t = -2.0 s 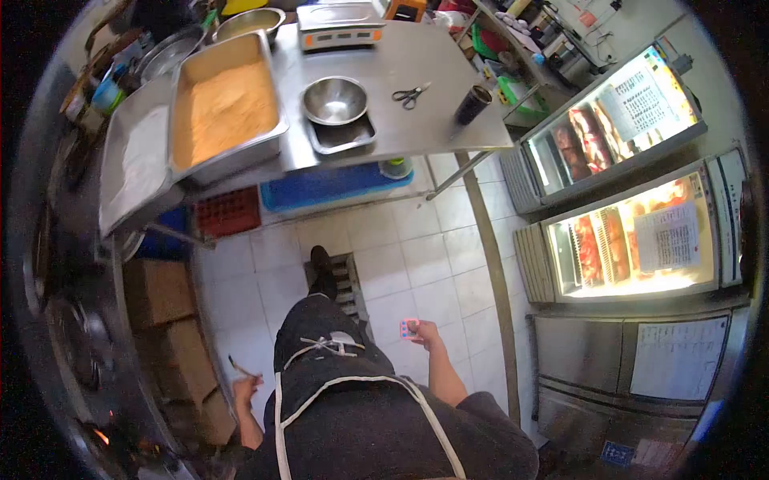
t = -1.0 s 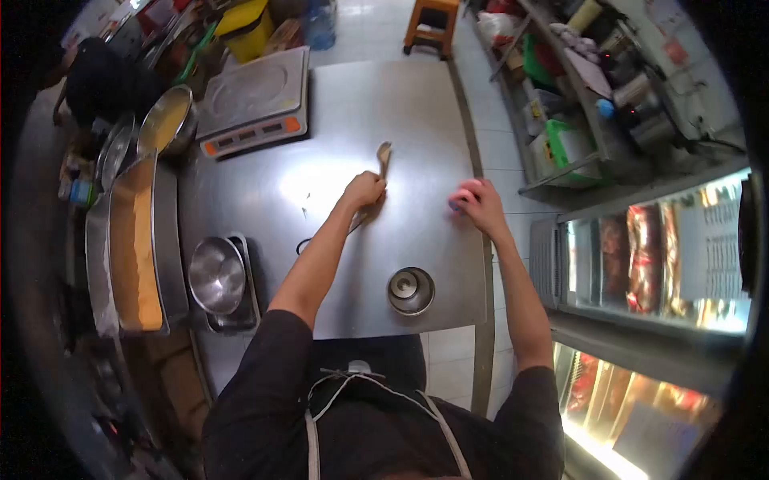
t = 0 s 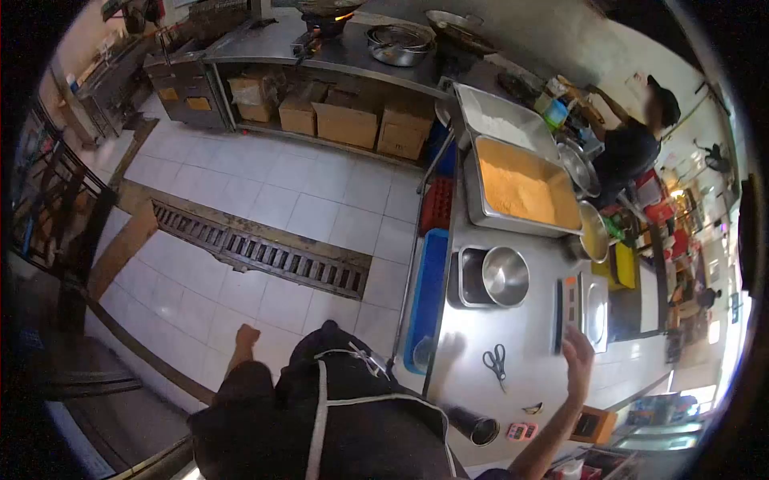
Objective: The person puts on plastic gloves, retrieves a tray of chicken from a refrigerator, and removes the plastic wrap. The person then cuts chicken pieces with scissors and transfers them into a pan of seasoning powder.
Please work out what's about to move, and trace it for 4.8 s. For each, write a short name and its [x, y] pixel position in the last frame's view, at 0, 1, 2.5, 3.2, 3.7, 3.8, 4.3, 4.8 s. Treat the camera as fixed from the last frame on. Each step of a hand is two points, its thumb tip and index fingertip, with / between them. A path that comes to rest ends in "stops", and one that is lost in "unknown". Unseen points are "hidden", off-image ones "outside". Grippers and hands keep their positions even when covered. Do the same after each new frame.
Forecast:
bunch of mesh strainers and spatula: [399, 37] [399, 37] [392, 1] outside outside outside outside [386, 7]
large round steel basin: [399, 52] [399, 52] [390, 45] [384, 14] [400, 68] [404, 68] [394, 54] [372, 50]
left hand: [258, 329]/[255, 336] [248, 213]/[250, 217] [392, 43]/[392, 46] [366, 15]/[365, 17] [382, 58]/[381, 61] [385, 61]/[385, 64] [377, 51]/[376, 53] [358, 50]/[356, 51]
right hand: [565, 345]/[570, 328] [396, 101]/[393, 105] outside outside outside outside outside [381, 3]/[373, 4]

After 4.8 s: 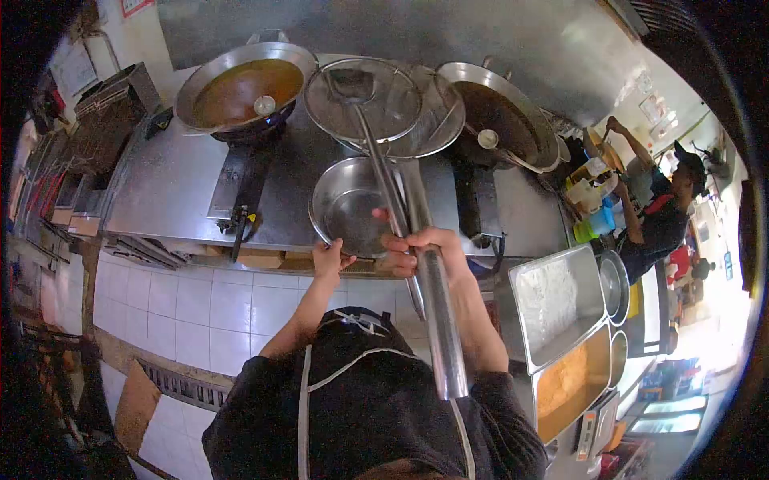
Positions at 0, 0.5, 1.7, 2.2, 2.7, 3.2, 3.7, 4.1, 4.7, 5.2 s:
gas burner valve knob: [225, 224] [225, 224] [225, 224] [225, 224] [225, 224] [225, 224] [225, 224] [225, 224] [206, 219] [209, 218]
left hand: [340, 239]/[337, 240] [338, 239]/[336, 247] [242, 187]/[210, 185] [245, 192]/[211, 191] [239, 186]/[210, 192] [219, 187]/[190, 195] [254, 384]/[250, 385] [203, 237]/[209, 238] [202, 223]/[204, 225] [200, 225]/[205, 225]
right hand: [416, 236]/[381, 213] [382, 171]/[365, 170] [399, 262]/[374, 271] [311, 282]/[298, 286] [337, 287]/[324, 286] [346, 278]/[335, 280] [393, 326]/[389, 329] [389, 289]/[386, 294] [393, 321]/[387, 322] [398, 321]/[394, 321]

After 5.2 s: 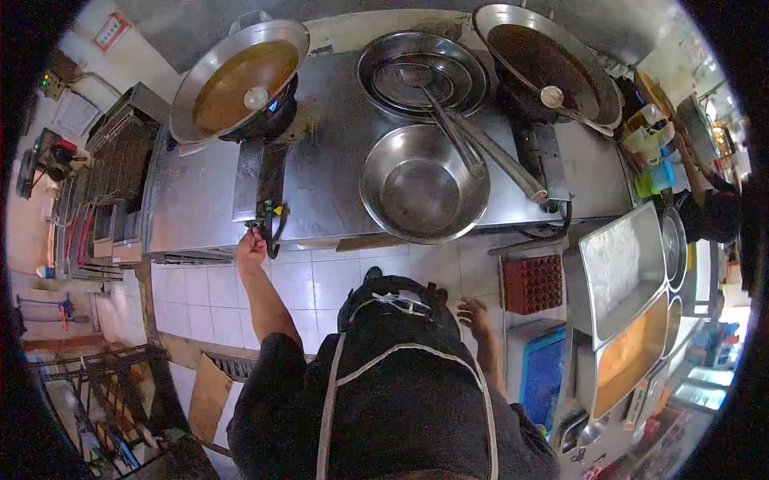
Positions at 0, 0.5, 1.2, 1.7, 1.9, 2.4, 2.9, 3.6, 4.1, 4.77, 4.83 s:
left hand: [245, 229]/[250, 228] [250, 227]/[255, 227] [428, 282]/[430, 279] [613, 288]/[610, 280] [626, 292]/[628, 293] [626, 245]/[619, 267] [636, 241]/[633, 255] [630, 273]/[625, 241] [637, 292]/[644, 272] [634, 319]/[643, 309] [635, 329]/[644, 323]
right hand: [468, 300]/[463, 299] [463, 300]/[460, 300] [507, 345]/[503, 347] [605, 342]/[602, 337] [625, 312]/[624, 310] [620, 287]/[621, 289] [621, 292]/[622, 294] [605, 294]/[599, 299] [632, 285]/[630, 282] [674, 306]/[666, 292] [667, 317]/[670, 312]

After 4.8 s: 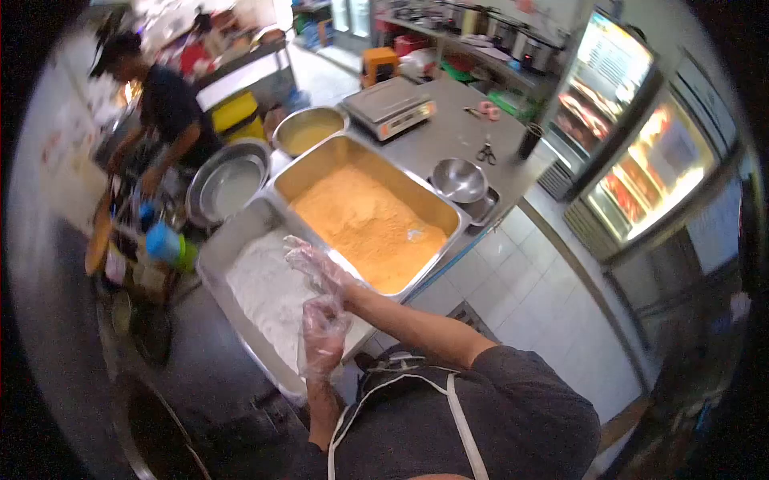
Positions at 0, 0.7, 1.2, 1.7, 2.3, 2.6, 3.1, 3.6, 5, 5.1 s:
glass refrigerator door with handwritten list: [597, 86] [597, 86] [597, 86] [597, 86] [597, 86] [597, 86] [612, 74] [611, 75] [664, 170] [665, 170]
left hand: [346, 319]/[331, 305] [572, 271]/[566, 253] [591, 223]/[585, 211] [598, 157]/[591, 155] [568, 94]/[561, 95] [548, 70]/[542, 74] [564, 55]/[563, 56] [566, 54]/[567, 55] [621, 60]/[622, 61] [621, 56]/[621, 58]
right hand: [305, 274]/[295, 253] [633, 297]/[627, 293] [637, 348]/[633, 350] [611, 277]/[605, 283] [613, 176]/[608, 186] [597, 136]/[593, 142] [589, 142]/[584, 148] [582, 112]/[576, 121] [615, 155]/[611, 155] [615, 156]/[611, 156]

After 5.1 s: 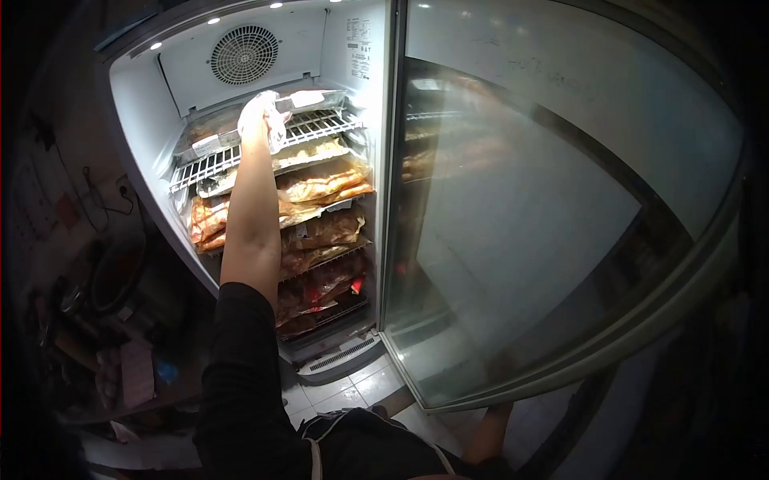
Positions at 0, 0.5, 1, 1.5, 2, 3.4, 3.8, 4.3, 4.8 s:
glass refrigerator door with handwritten list: [547, 222] [528, 208] [483, 243] [287, 295] outside stops
plastic-wrapped tray of chicken: [300, 102] [262, 105] [133, 397] outside [155, 478] [556, 456] [594, 449] outside hidden
left hand: [269, 94]/[272, 94] [221, 107]/[232, 108] [135, 389]/[152, 364] outside outside [573, 417]/[567, 425] [601, 411]/[598, 413] [640, 464]/[638, 467] unknown
right hand: [515, 356]/[497, 351] [500, 360]/[483, 357] [421, 365]/[407, 366] [291, 387]/[297, 391] [161, 427]/[163, 414] outside outside unknown

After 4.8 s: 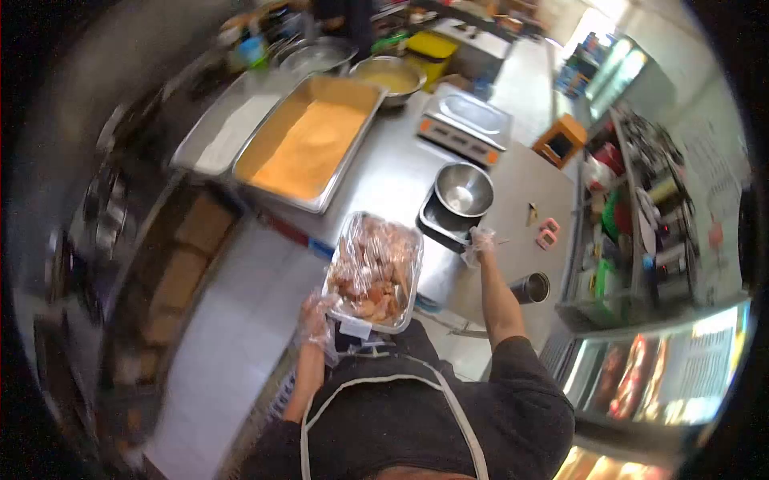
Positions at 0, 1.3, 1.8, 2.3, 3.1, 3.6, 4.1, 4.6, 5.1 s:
plastic-wrapped tray of chicken: [374, 272] [385, 246] [388, 237] [389, 240] [392, 227] [392, 227] [392, 227] [388, 243] [391, 243]
left hand: [321, 297]/[332, 296] [335, 216]/[329, 216] [360, 200]/[357, 196] [346, 188]/[348, 186] [312, 159]/[334, 170] [293, 135]/[319, 141] [329, 141]/[367, 137] [388, 207]/[385, 204] [386, 206]/[382, 211]
right hand: [469, 231]/[472, 232] [421, 240]/[424, 244] [422, 251]/[425, 255] [428, 251]/[431, 253] [419, 227]/[422, 227] [347, 218]/[352, 208] [371, 202]/[363, 211] [421, 226]/[424, 232] [437, 225]/[438, 231]

